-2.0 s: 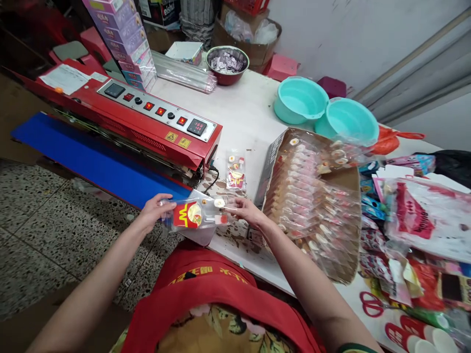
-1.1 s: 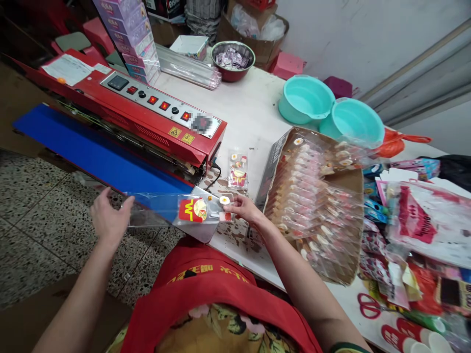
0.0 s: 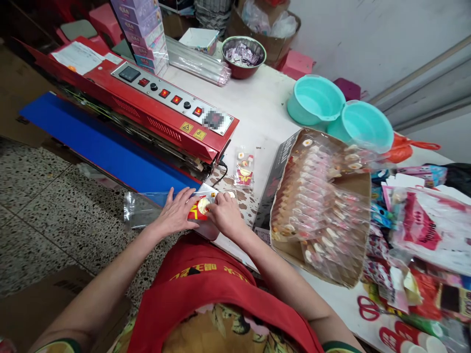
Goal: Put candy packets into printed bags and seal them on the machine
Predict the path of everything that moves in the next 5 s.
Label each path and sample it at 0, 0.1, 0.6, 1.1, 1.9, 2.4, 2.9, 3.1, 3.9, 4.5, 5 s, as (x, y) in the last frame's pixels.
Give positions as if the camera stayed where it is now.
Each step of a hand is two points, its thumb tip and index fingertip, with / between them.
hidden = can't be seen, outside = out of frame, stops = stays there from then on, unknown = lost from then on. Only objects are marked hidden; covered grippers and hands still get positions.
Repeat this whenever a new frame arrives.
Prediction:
clear bag of fries-shaped candy: (205, 207) (204, 207) (205, 207) (214, 203) (214, 203) (215, 204) (217, 204) (215, 203) (204, 220) (187, 195) (156, 168)
left hand: (196, 223)/(201, 197) (196, 223)/(201, 198) (197, 224)/(201, 198) (205, 211)/(213, 195) (204, 207)/(206, 210) (202, 203)/(205, 202) (204, 202)/(201, 205) (212, 200)/(211, 202) (216, 186)/(211, 187) (189, 170)/(184, 167) (232, 186)/(228, 178)
right hand: (207, 212)/(208, 209) (206, 211)/(208, 210) (220, 203)/(224, 202) (221, 207)/(234, 194) (222, 207)/(234, 190) (222, 207)/(234, 190) (223, 206)/(235, 189) (220, 208)/(232, 187) (220, 198)/(223, 200) (212, 166)/(218, 168) (312, 235)/(318, 234)

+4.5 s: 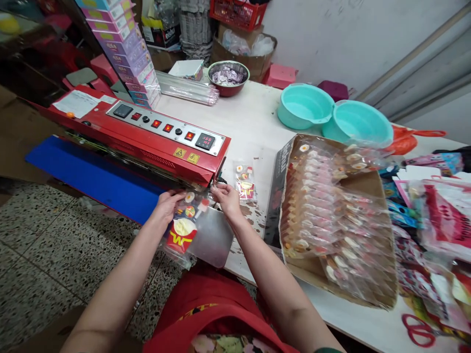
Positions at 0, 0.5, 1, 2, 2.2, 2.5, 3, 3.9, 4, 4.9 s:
clear bag of fries-shaped candy: (185, 226) (150, 203) hidden hidden hidden hidden hidden hidden hidden hidden
clear bag of fries-shaped candy: hidden (317, 250) (400, 264) (185, 225) (162, 215) (139, 202) (139, 202) hidden hidden hidden
clear bag of fries-shaped candy: hidden hidden hidden hidden hidden (330, 248) hidden (173, 220) (167, 217) (84, 178)
left hand: (187, 195)/(181, 192) (231, 208)/(226, 199) (322, 236)/(306, 198) (186, 195)/(182, 192) (161, 187)/(150, 183) (204, 202)/(196, 194) (318, 216)/(302, 194) (174, 191)/(166, 188) unknown
right hand: (209, 188)/(215, 188) (328, 250)/(334, 248) (446, 245)/(443, 247) (208, 188)/(215, 187) (252, 216)/(268, 198) (331, 239)/(339, 243) (372, 239)/(367, 237) (232, 200)/(243, 187) (268, 213)/(288, 196) (333, 223)/(335, 220)

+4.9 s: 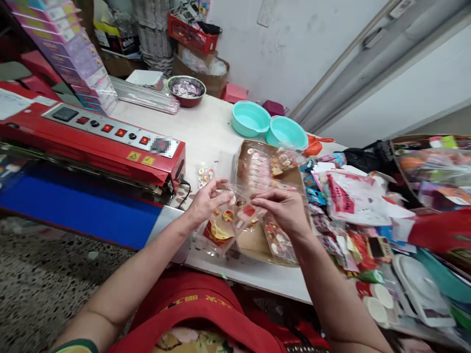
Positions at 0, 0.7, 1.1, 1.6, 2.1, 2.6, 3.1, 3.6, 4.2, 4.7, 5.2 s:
clear bag of fries-shaped candy: (227, 222) (149, 231) (114, 215) (64, 196) (64, 196) (64, 196) hidden hidden hidden hidden hidden
clear bag of fries-shaped candy: hidden hidden hidden (258, 207) (187, 224) (145, 228) (108, 211) (61, 183) (61, 183) hidden hidden
clear bag of fries-shaped candy: hidden hidden hidden hidden hidden hidden hidden (270, 193) (153, 226) (135, 233) (113, 213)
left hand: (232, 195)/(229, 183) (161, 196)/(159, 198) (113, 192)/(103, 190) (191, 205)/(190, 199) (200, 189)/(198, 193) (158, 195)/(155, 196) (106, 189)/(88, 185) (201, 204)/(198, 195) (187, 196)/(182, 187) (164, 193)/(162, 198) (116, 191)/(98, 186)

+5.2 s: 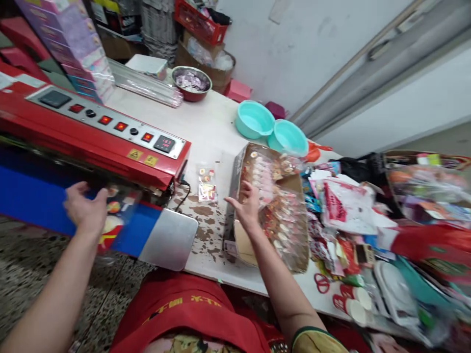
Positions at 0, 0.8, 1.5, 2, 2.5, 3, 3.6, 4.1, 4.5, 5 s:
clear bag of fries-shaped candy: (114, 218) (5, 202) (5, 202) hidden hidden hidden hidden hidden hidden hidden
clear bag of fries-shaped candy: hidden (241, 255) (143, 230) (81, 206) (81, 206) (81, 206) hidden hidden hidden hidden
clear bag of fries-shaped candy: hidden hidden (249, 209) (256, 206) (233, 212) (171, 243) (163, 243) (175, 230) (172, 233) (169, 232)
left hand: (115, 190)/(96, 184) (230, 195)/(226, 189) (145, 200)/(137, 198) (166, 200)/(154, 192) (227, 230)/(225, 212) (160, 247)/(168, 230) (132, 243)/(130, 240) (112, 242)/(89, 231) (169, 252)/(168, 227) (178, 237)/(170, 232)
right hand: (228, 196)/(242, 182) (255, 207)/(255, 205) (172, 190)/(178, 189) (244, 210)/(269, 204) (242, 214)/(268, 195) (203, 225)/(198, 219) (191, 225)/(198, 219) (197, 219)/(203, 205) (182, 225)/(185, 223) (187, 226)/(185, 225)

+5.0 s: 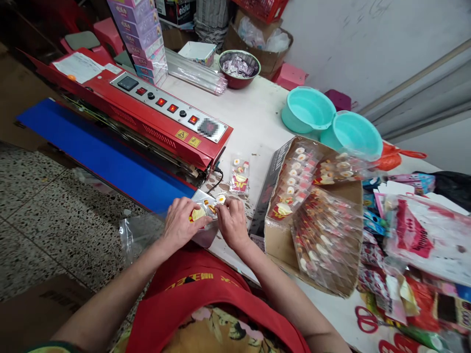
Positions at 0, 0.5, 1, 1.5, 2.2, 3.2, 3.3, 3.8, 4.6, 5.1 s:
clear bag of fries-shaped candy: (202, 211) (205, 211) (207, 211) (207, 211) (203, 212) (201, 214) (191, 227) (192, 227) (173, 196) (138, 164)
clear bag of fries-shaped candy: (285, 203) (285, 203) (285, 203) (285, 203) (285, 203) (285, 203) (285, 203) (285, 203) (285, 203) (297, 198)
left hand: (208, 218)/(201, 211) (213, 217)/(210, 223) (213, 231)/(211, 231) (204, 210)/(205, 209) (195, 225)/(202, 217) (208, 206)/(208, 206) (212, 201)/(212, 202) (205, 192)/(200, 194) (172, 174)/(165, 170) (212, 188)/(205, 178)
right hand: (218, 210)/(215, 209) (218, 208)/(214, 216) (212, 222)/(215, 231) (214, 211)/(218, 217) (210, 211)/(224, 198) (212, 206)/(220, 194) (209, 208)/(211, 199) (210, 203)/(213, 206) (234, 174)/(239, 172) (282, 203)/(320, 203)

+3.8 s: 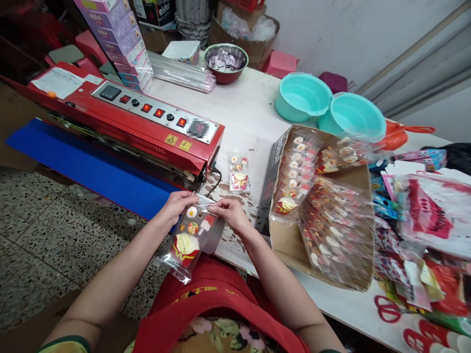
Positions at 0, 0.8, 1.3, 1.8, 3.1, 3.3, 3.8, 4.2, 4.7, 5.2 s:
clear bag of fries-shaped candy: (189, 238) (167, 206) (124, 179) (124, 179) hidden hidden hidden hidden hidden hidden
clear bag of fries-shaped candy: (288, 198) (288, 198) (300, 191) (247, 225) (155, 201) (137, 188) (137, 188) (137, 188) (137, 188) hidden
clear bag of fries-shaped candy: hidden hidden hidden hidden (295, 190) (298, 189) (254, 212) (217, 232) (187, 220) (135, 195)
left hand: (201, 197)/(198, 199) (166, 181)/(159, 178) (208, 192)/(199, 182) (250, 222)/(246, 198) (153, 174)/(138, 168) (186, 186)/(170, 174) (256, 209)/(250, 190) (214, 190)/(213, 191) (193, 187)/(187, 185) (160, 178)/(137, 165)
right hand: (208, 208)/(211, 210) (230, 174)/(235, 172) (285, 198)/(325, 193) (259, 201)/(268, 174) (283, 187)/(313, 186) (283, 197)/(319, 191) (256, 203)/(284, 174) (226, 196)/(228, 195) (203, 182)/(211, 180) (278, 198)/(309, 195)

